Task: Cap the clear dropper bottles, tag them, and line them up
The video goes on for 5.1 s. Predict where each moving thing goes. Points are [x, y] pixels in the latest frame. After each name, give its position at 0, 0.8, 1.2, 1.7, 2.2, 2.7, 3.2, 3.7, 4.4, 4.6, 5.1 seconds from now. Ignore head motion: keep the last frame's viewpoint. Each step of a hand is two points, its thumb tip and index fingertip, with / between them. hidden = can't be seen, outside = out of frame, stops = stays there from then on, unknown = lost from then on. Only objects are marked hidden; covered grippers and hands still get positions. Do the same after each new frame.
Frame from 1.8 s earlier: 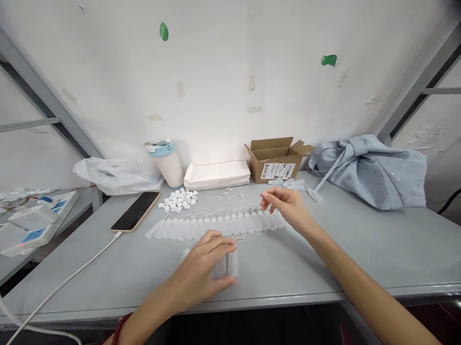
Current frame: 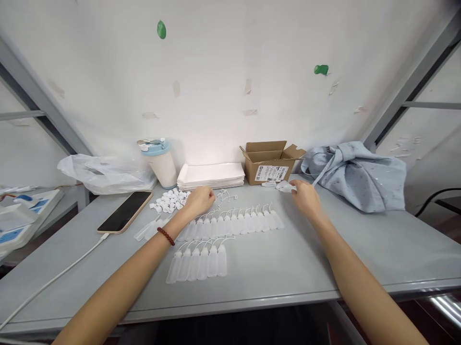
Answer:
clear dropper bottle: [287, 188] [276, 189] [245, 210] [245, 210] [244, 211] [242, 213] [247, 211] [243, 214] [236, 266] [236, 267] [232, 264]
thin white plastic tag: [216, 195] [221, 195] [235, 204] [238, 206] [237, 207] [234, 208] [243, 186] [244, 191] hidden hidden hidden
left hand: [212, 198]/[212, 202] [218, 197]/[219, 199] [237, 208]/[238, 207] [238, 207]/[243, 209] [240, 209]/[239, 208] [240, 213]/[240, 212] [244, 221]/[247, 202] [242, 222]/[249, 206] [237, 281]/[244, 255] [236, 282]/[243, 258] [230, 275]/[237, 255]
right hand: [296, 191]/[289, 184] [275, 188]/[273, 182] [246, 214]/[243, 201] [245, 215]/[242, 202] [242, 216]/[241, 205] [241, 216]/[240, 209] [250, 206]/[241, 203] [248, 209]/[236, 208] [262, 192]/[258, 203] stops

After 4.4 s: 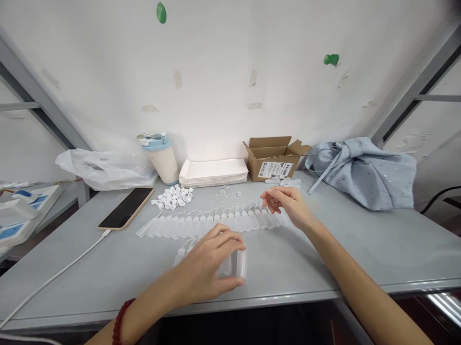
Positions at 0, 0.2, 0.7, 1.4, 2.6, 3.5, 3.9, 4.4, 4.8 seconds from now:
clear dropper bottle: hidden hidden hidden hidden [287, 184] [250, 208] [243, 214] stops
thin white plastic tag: hidden hidden hidden hidden [238, 188] [230, 205] [236, 213] [234, 211] [231, 209]
left hand: [243, 280]/[249, 253] [241, 281]/[248, 256] [235, 273]/[241, 253] [236, 272]/[242, 248] [235, 192]/[234, 198] [229, 206]/[230, 209] [237, 217]/[240, 217] [239, 213]/[241, 212] [240, 211]/[240, 214]
right hand: [267, 189]/[263, 200] [268, 189]/[265, 200] [267, 190]/[265, 200] [268, 190]/[265, 199] [294, 195]/[284, 186] [251, 210]/[246, 199] [245, 218]/[239, 206] stops

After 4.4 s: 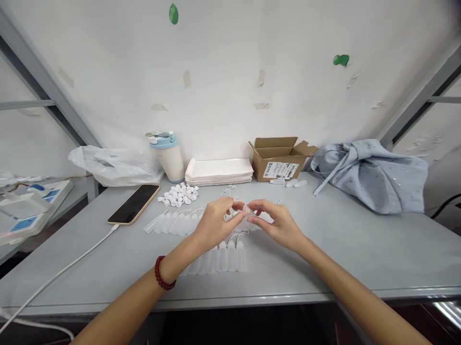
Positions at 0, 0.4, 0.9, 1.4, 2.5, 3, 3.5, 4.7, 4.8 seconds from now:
clear dropper bottle: [248, 212] [247, 211] [249, 209] [249, 216] [250, 262] [250, 261] [249, 259] stops
thin white plastic tag: [240, 210] [237, 207] [252, 187] [249, 190] hidden hidden hidden [250, 234] [250, 234]
left hand: [245, 212]/[247, 211] [246, 210]/[245, 213] [244, 208]/[243, 207] [253, 228]/[256, 205] [254, 277]/[256, 255] [254, 274]/[256, 256] [256, 271]/[256, 255] [226, 191]/[229, 195] [226, 190]/[228, 195]
right hand: [249, 217]/[247, 210] [248, 218]/[246, 208] [250, 212]/[244, 202] [253, 211]/[243, 204] [273, 187]/[269, 199] [272, 188]/[269, 198] [272, 189]/[269, 199] [301, 195]/[288, 181] [301, 195]/[287, 180]

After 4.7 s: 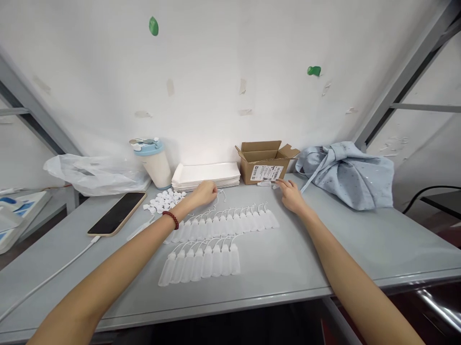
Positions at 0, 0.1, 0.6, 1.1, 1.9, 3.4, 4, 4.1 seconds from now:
clear dropper bottle: [277, 186] [276, 186] [269, 184] [232, 205] [230, 210] [232, 211] [240, 230] [243, 250]
thin white plastic tag: [218, 193] [217, 192] [208, 185] [216, 204] [216, 203] [231, 189] hidden hidden
left hand: [214, 196]/[216, 199] [213, 195]/[216, 199] [211, 189]/[211, 190] [223, 199]/[223, 202] [224, 201]/[225, 208] [229, 213]/[234, 203] [242, 245]/[246, 222] [247, 265]/[252, 241]
right hand: [287, 196]/[275, 183] [287, 196]/[273, 182] [275, 188]/[268, 183] [234, 211]/[226, 201] [234, 216]/[223, 204] [232, 210]/[225, 203] [250, 188]/[240, 202] [259, 181]/[251, 195]

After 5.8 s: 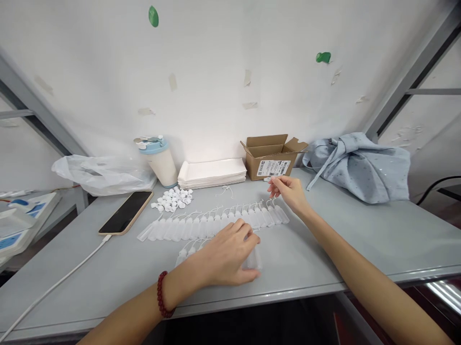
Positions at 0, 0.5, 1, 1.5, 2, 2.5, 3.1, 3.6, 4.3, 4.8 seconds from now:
clear dropper bottle: hidden [280, 183] [280, 184] [269, 184] [246, 201] [244, 202] [242, 201] [248, 203] [253, 215] [268, 252]
thin white plastic tag: hidden hidden [228, 188] [226, 187] [235, 197] [230, 201] [233, 197] [249, 177] [256, 189] hidden
left hand: [258, 274]/[258, 247] [236, 211]/[235, 212] [225, 188]/[225, 192] [225, 183]/[225, 187] [236, 197]/[234, 202] [237, 200]/[233, 210] [242, 201]/[238, 209] [249, 213]/[250, 193] [257, 224]/[262, 203] [275, 273]/[277, 241]
right hand: [271, 177]/[269, 186] [288, 187]/[276, 180] [289, 189]/[278, 185] [270, 187]/[266, 182] [251, 204]/[243, 197] [248, 207]/[241, 194] [248, 210]/[239, 196] [251, 206]/[242, 194] [259, 209]/[248, 209] [276, 181]/[273, 183]

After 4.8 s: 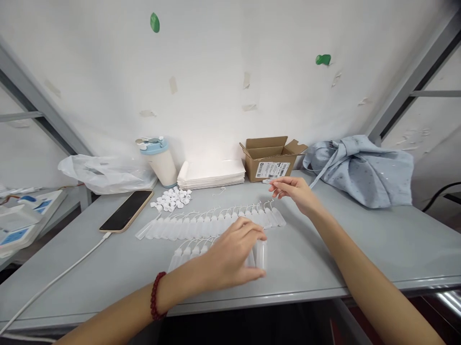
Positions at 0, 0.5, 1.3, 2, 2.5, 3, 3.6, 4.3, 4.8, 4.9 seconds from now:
clear dropper bottle: [268, 180] [268, 180] [267, 180] [263, 181] [233, 201] [233, 201] [234, 204] [235, 199] stops
thin white plastic tag: [223, 190] [223, 190] [223, 188] [224, 186] [220, 202] [218, 199] [224, 198] [222, 191] stops
small white bottle cap: hidden hidden hidden hidden hidden hidden hidden [188, 192] [199, 197] [210, 192]
left hand: [267, 276]/[270, 243] [264, 274]/[261, 246] [229, 210]/[230, 206] [223, 183]/[223, 187] [227, 198]/[226, 195] [227, 197]/[229, 199] [231, 201]/[236, 204] [186, 199]/[187, 203] [200, 199]/[199, 201] [212, 196]/[212, 197]
right hand: [273, 183]/[270, 185] [275, 186]/[272, 188] [274, 184]/[268, 178] [262, 181]/[256, 176] [240, 204]/[231, 195] [239, 205]/[231, 196] [238, 208]/[230, 196] [240, 202]/[233, 193] stops

